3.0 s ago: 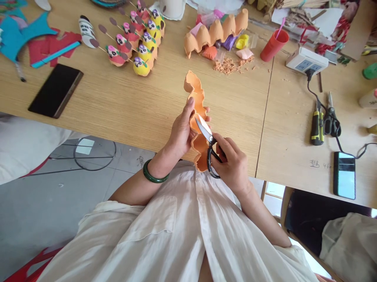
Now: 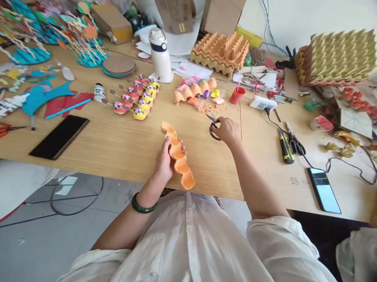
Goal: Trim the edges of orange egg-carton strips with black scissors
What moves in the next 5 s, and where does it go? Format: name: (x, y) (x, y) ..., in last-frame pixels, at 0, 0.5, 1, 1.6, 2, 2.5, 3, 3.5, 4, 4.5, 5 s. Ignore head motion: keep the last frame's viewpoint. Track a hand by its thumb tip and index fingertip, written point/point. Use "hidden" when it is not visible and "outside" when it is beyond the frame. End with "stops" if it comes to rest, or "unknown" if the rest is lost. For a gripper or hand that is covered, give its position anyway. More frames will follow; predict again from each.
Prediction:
orange egg-carton strip: (177, 154) (177, 150) (178, 153) (178, 153) (178, 154) (178, 154) (186, 137) (193, 135) (199, 133) (200, 131) (205, 131)
black scissors with large loop handles: (215, 121) (232, 136) (230, 139) (230, 139) (230, 139) (230, 138) (216, 124) stops
left hand: (169, 134)/(176, 140) (166, 134)/(180, 132) (170, 136)/(184, 134) (170, 136)/(183, 135) (170, 137)/(181, 137) (170, 136)/(181, 138) (187, 118)/(190, 122) unknown
right hand: (213, 126)/(217, 120) (227, 141)/(231, 135) (227, 145)/(231, 137) (227, 146)/(231, 137) (227, 146)/(230, 137) (227, 146)/(230, 137) (214, 126)/(210, 123) (207, 127)/(206, 124) (210, 126)/(208, 123) (209, 126)/(206, 124) (211, 125)/(209, 127)

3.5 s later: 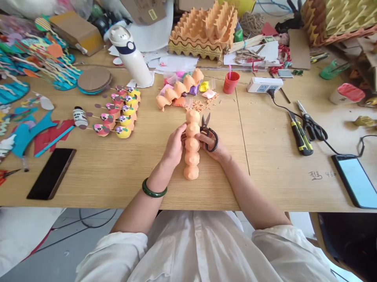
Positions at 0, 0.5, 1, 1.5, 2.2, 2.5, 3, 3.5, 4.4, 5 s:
orange egg-carton strip: (183, 146) (190, 141) (190, 139) (196, 138) (195, 140) (195, 141) (190, 141) (185, 139) (185, 143) (186, 142)
black scissors with large loop handles: (204, 128) (206, 127) (204, 127) (206, 127) (206, 126) (206, 126) (205, 127) (202, 132) (200, 135) (200, 135)
right hand: (196, 135)/(197, 129) (201, 131)/(199, 127) (199, 133)/(196, 129) (201, 131)/(201, 131) (201, 132)/(199, 131) (203, 131)/(202, 133) (203, 131)/(198, 129) (205, 142)/(199, 130) (200, 140)/(197, 130) (197, 139)/(198, 132)

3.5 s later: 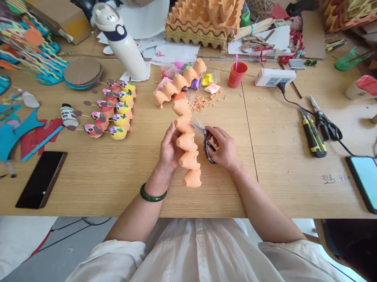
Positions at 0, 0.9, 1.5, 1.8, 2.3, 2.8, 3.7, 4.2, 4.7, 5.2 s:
orange egg-carton strip: (187, 142) (186, 145) (188, 145) (187, 144) (186, 145) (185, 146) (188, 149) (192, 148) (196, 149) (197, 150)
black scissors with large loop handles: (206, 132) (203, 136) (203, 136) (204, 137) (202, 136) (203, 137) (213, 129) (214, 139) stops
left hand: (174, 120)/(187, 125) (177, 121)/(190, 127) (179, 124)/(192, 128) (178, 123)/(190, 129) (177, 123)/(191, 128) (178, 125)/(188, 132) (178, 120)/(189, 133) (186, 129)/(192, 135) (191, 130)/(197, 134) unknown
right hand: (208, 144)/(202, 130) (203, 142)/(200, 131) (200, 141)/(201, 132) (199, 141)/(201, 132) (198, 142)/(200, 132) (199, 141)/(200, 133) (211, 129)/(205, 137) (224, 116)/(207, 148) (219, 122)/(206, 146) (219, 123)/(203, 147)

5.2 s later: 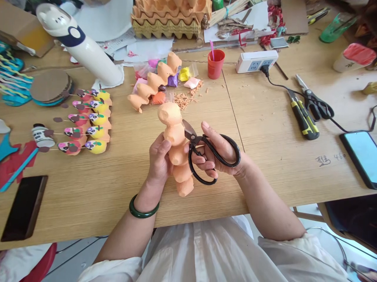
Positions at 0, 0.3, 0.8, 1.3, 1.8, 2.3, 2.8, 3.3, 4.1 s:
orange egg-carton strip: (179, 152) (180, 153) (180, 153) (171, 149) (159, 149) (161, 150) (181, 143) (180, 145) (188, 149)
black scissors with large loop handles: (194, 139) (196, 140) (195, 140) (201, 133) (208, 125) (206, 127) (206, 129) (209, 125) (209, 121)
right hand: (196, 121)/(182, 149) (195, 119)/(191, 152) (195, 116)/(189, 150) (205, 110)/(192, 138) (214, 113)/(201, 125) (205, 121)/(200, 126) (204, 125)/(199, 128) (206, 123)/(201, 125) (206, 119)/(201, 124)

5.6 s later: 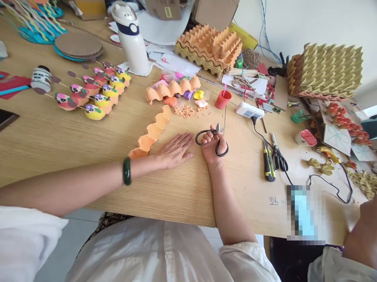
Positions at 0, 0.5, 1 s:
left hand: (191, 154)/(194, 138) (187, 123)/(197, 113) (189, 139)/(196, 130)
right hand: (217, 130)/(213, 128) (215, 130)/(211, 128) (207, 131)/(205, 132)

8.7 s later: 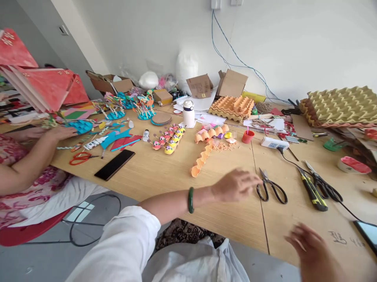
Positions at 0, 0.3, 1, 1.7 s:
white bottle with navy band: (189, 114) (189, 114) (188, 113) (187, 104)
left hand: (252, 187)/(260, 182) (197, 130)/(194, 117) (194, 117)/(185, 112) (193, 108)/(187, 104)

